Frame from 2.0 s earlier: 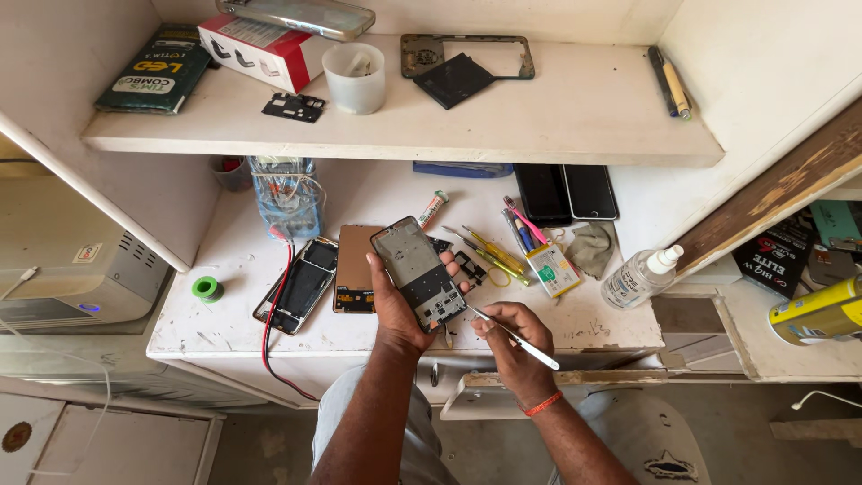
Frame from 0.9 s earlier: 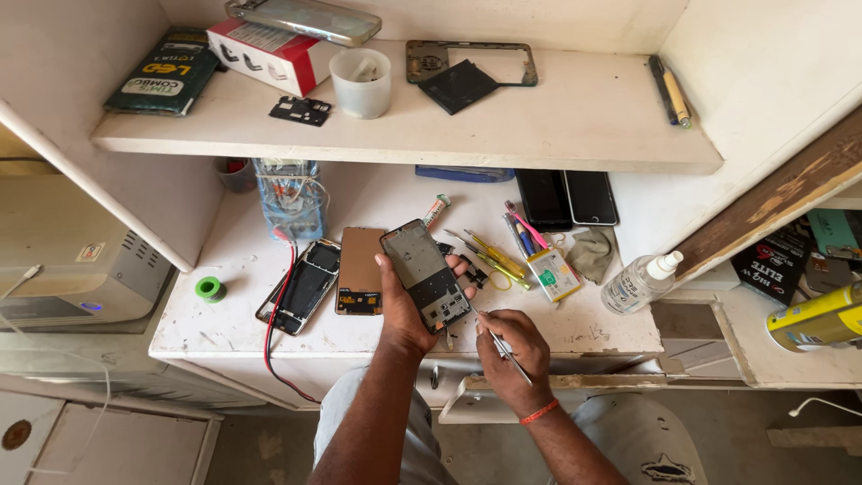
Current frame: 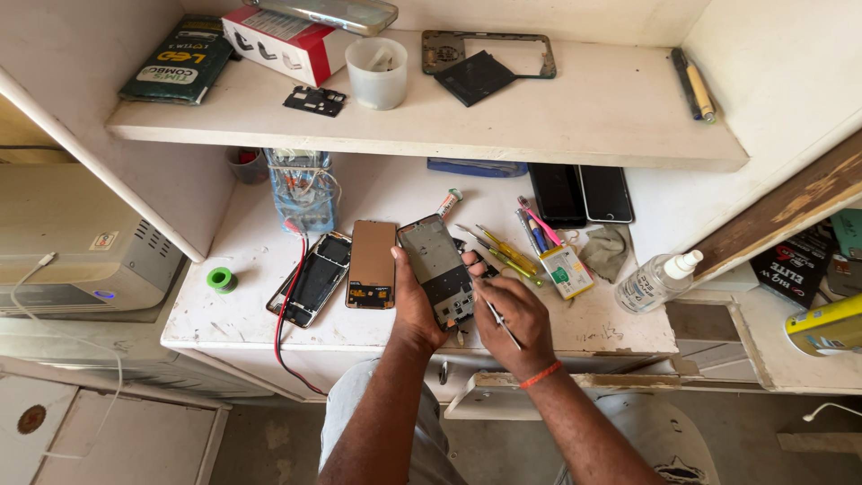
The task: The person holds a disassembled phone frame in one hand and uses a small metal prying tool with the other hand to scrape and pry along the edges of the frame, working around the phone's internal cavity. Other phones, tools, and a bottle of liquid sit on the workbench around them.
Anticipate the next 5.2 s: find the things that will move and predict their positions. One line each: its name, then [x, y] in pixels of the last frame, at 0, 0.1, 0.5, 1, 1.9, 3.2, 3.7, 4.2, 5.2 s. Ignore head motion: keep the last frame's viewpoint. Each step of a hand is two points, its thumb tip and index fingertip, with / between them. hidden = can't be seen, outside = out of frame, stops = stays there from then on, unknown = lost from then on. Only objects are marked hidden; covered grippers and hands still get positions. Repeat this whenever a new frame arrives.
disassembled phone frame: [439, 271] [439, 270] [436, 265] [433, 263] [463, 264] [494, 278] [504, 282] [501, 274] [494, 274]
thin metal prying tool: [497, 317] [494, 309] [484, 280] [482, 272] [499, 244] [562, 345] [592, 340] [574, 323] [566, 299]
left hand: [390, 250]/[454, 247] [390, 248]/[453, 248] [393, 243]/[449, 245] [391, 243]/[445, 241] [422, 240]/[470, 241] [455, 254]/[504, 254] [463, 260]/[512, 259] [459, 252]/[509, 247] [456, 253]/[504, 251]
right hand: [478, 297]/[478, 283] [473, 286]/[471, 271] [465, 264]/[465, 253] [461, 259]/[461, 247] [480, 232]/[479, 219] [544, 323]/[545, 313] [557, 332]/[553, 327] [549, 323]/[546, 321] [544, 306]/[543, 303]

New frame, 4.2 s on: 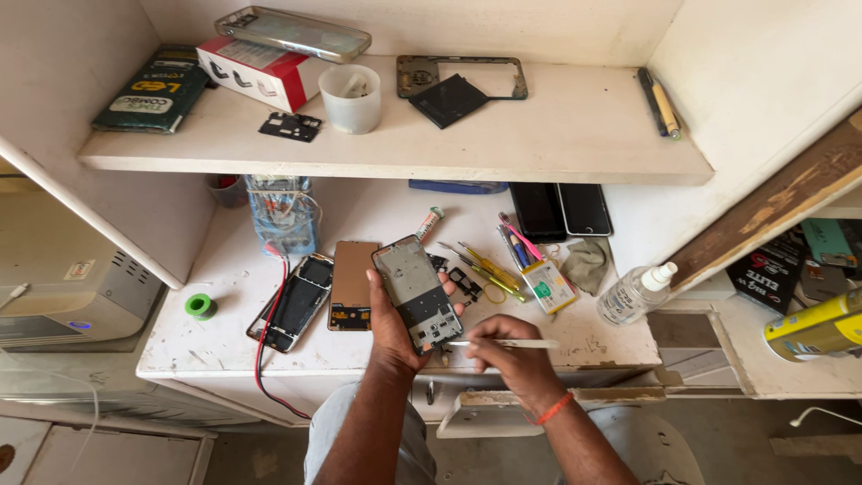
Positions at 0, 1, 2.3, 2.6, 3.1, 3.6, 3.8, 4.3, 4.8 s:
thin metal prying tool: [502, 344] [499, 315] [490, 322] [490, 323] [498, 319] [492, 318] [491, 320] [497, 318] [501, 320]
right hand: [474, 345]/[472, 342] [475, 324]/[476, 322] [464, 330]/[465, 327] [462, 333]/[466, 331] [475, 327]/[477, 323] [467, 327]/[470, 325] [464, 330]/[467, 328] [469, 328]/[472, 324] [476, 327]/[479, 324]

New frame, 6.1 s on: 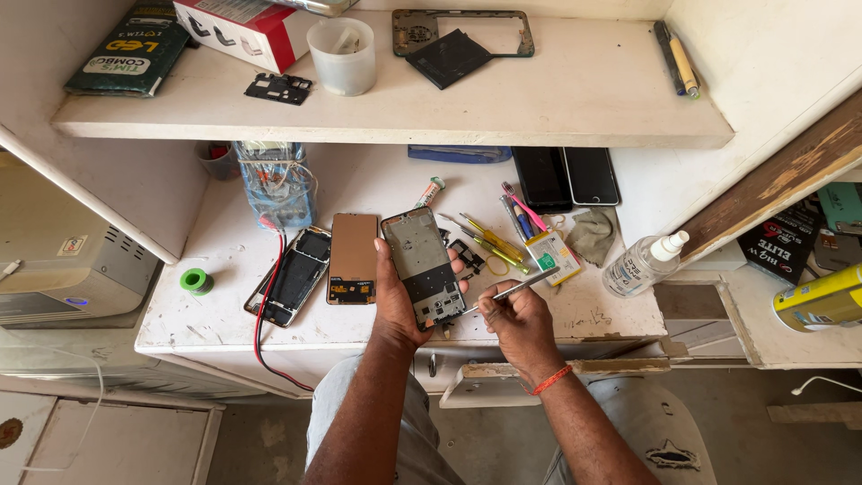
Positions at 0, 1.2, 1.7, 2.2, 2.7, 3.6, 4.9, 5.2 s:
thin metal prying tool: [510, 291] [509, 295] [516, 292] [502, 292] [494, 297] [500, 295] [479, 305] [496, 289]
right hand: [480, 302]/[484, 299] [477, 310]/[482, 306] [483, 306]/[488, 302] [472, 304]/[477, 300] [461, 312]/[466, 308] [467, 311]/[473, 306] [446, 319]/[452, 318] [464, 301]/[471, 298]

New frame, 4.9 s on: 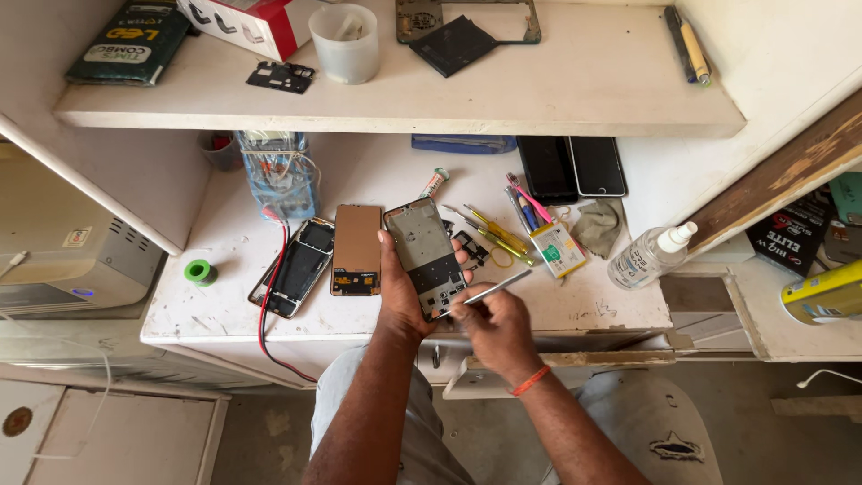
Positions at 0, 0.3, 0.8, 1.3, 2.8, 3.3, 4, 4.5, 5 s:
disassembled phone frame: [426, 259] [420, 252] [419, 255] [407, 252] stops
thin metal prying tool: [485, 292] [502, 277] [480, 286] [501, 272] [485, 274] [486, 273] [479, 278] [467, 283] [464, 286]
left hand: [373, 233]/[443, 234] [369, 227]/[434, 226] [369, 230]/[435, 230] [358, 227]/[420, 225] [369, 223]/[432, 226] stops
right hand: [452, 306]/[459, 305] [470, 289]/[477, 286] [454, 295]/[460, 293] [471, 283]/[476, 279] [455, 286]/[462, 285] [458, 286]/[463, 284] [448, 292]/[453, 288] [442, 294]/[448, 290] [434, 298]/[439, 296]

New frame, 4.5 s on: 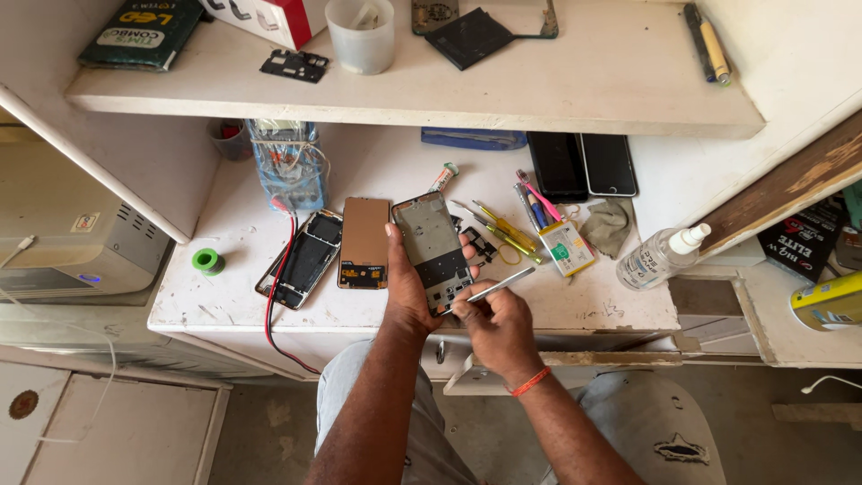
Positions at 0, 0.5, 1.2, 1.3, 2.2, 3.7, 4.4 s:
thin metal prying tool: [488, 291] [484, 294] [488, 322] [490, 321] [491, 307] [526, 287] [481, 302]
left hand: [383, 226]/[451, 228] [381, 226]/[448, 229] [376, 230]/[440, 223] [375, 231]/[440, 224] [378, 229]/[447, 227] [373, 232]/[434, 222] [374, 231]/[440, 230]
right hand: [461, 302]/[467, 298] [452, 306]/[457, 304] [455, 321]/[459, 314] [455, 321]/[458, 314] [459, 311]/[462, 310] [515, 290]/[516, 295] [466, 299]/[479, 313]

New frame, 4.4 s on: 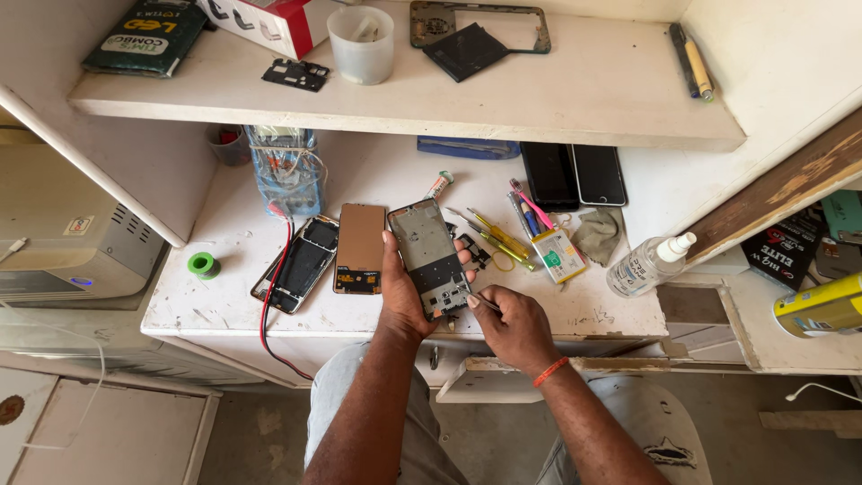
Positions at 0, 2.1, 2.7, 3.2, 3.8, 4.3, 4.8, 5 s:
disassembled phone frame: [430, 259] [479, 269] [496, 287] [459, 258] [434, 246] [439, 247] [440, 249] [432, 247]
thin metal prying tool: [485, 302] hidden [590, 311] [548, 278] [485, 337] [494, 333] [493, 329] [487, 335]
left hand: [381, 232]/[445, 232] [417, 228]/[495, 209] [439, 261]/[498, 240] [411, 230]/[464, 211] [382, 215]/[436, 197] [388, 212]/[440, 198] [393, 216]/[445, 202] [382, 220]/[431, 203]
right hand: [470, 299]/[483, 313] [521, 288]/[517, 299] [579, 315]/[568, 339] [557, 264]/[537, 271] [459, 330]/[464, 318] stops

